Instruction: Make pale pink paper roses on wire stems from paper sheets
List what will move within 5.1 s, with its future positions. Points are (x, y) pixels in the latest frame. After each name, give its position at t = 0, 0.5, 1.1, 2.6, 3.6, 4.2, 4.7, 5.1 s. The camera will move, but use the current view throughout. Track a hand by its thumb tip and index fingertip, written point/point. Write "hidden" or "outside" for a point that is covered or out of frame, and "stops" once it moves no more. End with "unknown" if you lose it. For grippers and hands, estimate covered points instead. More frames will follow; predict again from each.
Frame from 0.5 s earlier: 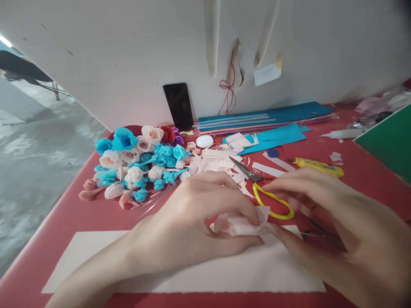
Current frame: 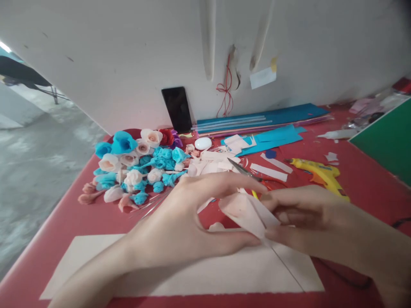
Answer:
pale pink paper rose on a wire stem: (247, 212) (253, 177) (253, 174) (253, 176) (281, 159) (268, 168) (265, 172) (269, 174)
left hand: (256, 236)/(265, 196) (259, 202)/(256, 198) (254, 194)/(252, 197) (255, 195)/(252, 198) (252, 199)/(260, 219) (260, 201)/(243, 224) (261, 207)/(254, 200) (256, 197)/(254, 196)
right hand: (255, 220)/(253, 216) (256, 199)/(259, 208) (255, 197)/(256, 201) (250, 199)/(259, 205) (269, 181)/(277, 193) (261, 189)/(270, 201) (258, 192)/(265, 201) (258, 193)/(258, 193)

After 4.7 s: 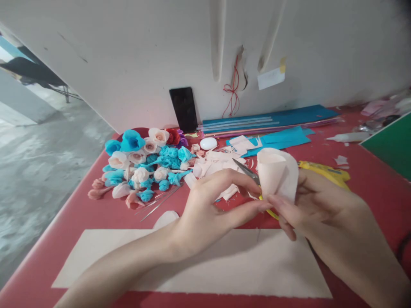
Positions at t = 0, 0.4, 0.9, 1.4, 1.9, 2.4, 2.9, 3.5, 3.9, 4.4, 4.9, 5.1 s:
pale pink paper rose on a wire stem: (275, 173) (279, 174) (293, 165) (288, 167) (279, 173) (283, 168) (288, 167) (277, 174) (276, 173) (285, 168) (278, 173) (278, 174)
left hand: (271, 207)/(263, 200) (265, 197)/(263, 196) (254, 200)/(257, 205) (268, 196)/(258, 188) (266, 198)/(259, 199) (238, 180)/(237, 190) (265, 190)/(254, 187) (268, 196)/(258, 199) (264, 197)/(253, 204) (256, 188)/(249, 188) (261, 195)/(260, 196) (260, 196)/(260, 197)
right hand: (268, 192)/(274, 202) (267, 193)/(267, 194) (272, 185)/(280, 190) (271, 184)/(281, 197) (265, 192)/(273, 200) (267, 187)/(278, 195) (272, 187)/(281, 195) (265, 195)/(270, 199) (275, 187)/(279, 193) (270, 187)/(274, 192) (264, 192)/(273, 199) (264, 193)/(271, 199)

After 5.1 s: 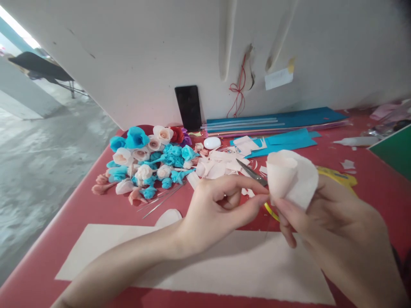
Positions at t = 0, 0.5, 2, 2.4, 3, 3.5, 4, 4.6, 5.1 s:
left hand: (268, 199)/(268, 199) (260, 194)/(258, 199) (265, 201)/(260, 208) (263, 193)/(258, 200) (272, 201)/(269, 201) (269, 201)/(268, 199) (264, 200)/(263, 206) (268, 197)/(262, 198) (274, 206)/(268, 205)

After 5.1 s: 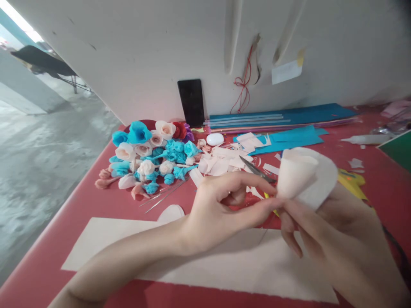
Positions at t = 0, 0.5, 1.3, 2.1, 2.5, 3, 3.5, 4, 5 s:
pale pink paper rose on a wire stem: (302, 176) (301, 178) (313, 167) (309, 166) (315, 160) (290, 171) (271, 181) (265, 183) (261, 192)
left hand: (282, 203)/(276, 202) (279, 205)/(276, 211) (263, 180)/(270, 189) (283, 203)/(277, 216) (254, 182)/(243, 202) (262, 171)/(270, 183) (278, 205)/(281, 203) (284, 203)/(271, 202) (281, 223)/(276, 200)
right hand: (275, 191)/(285, 202) (277, 197)/(283, 196) (297, 189)/(298, 193) (288, 189)/(282, 194) (298, 182)/(297, 200) (286, 192)/(278, 206) (280, 198)/(277, 212) (274, 206)/(278, 201) (307, 205)/(290, 211)

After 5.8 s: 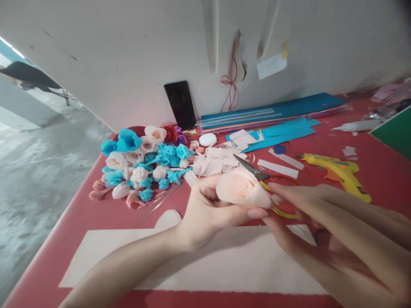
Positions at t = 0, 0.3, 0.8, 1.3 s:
left hand: (267, 215)/(260, 199) (271, 221)/(260, 203) (275, 221)/(263, 211) (271, 216)/(237, 229)
right hand: (279, 207)/(280, 202) (287, 218)/(284, 207) (268, 218)/(277, 219) (277, 223)/(287, 212)

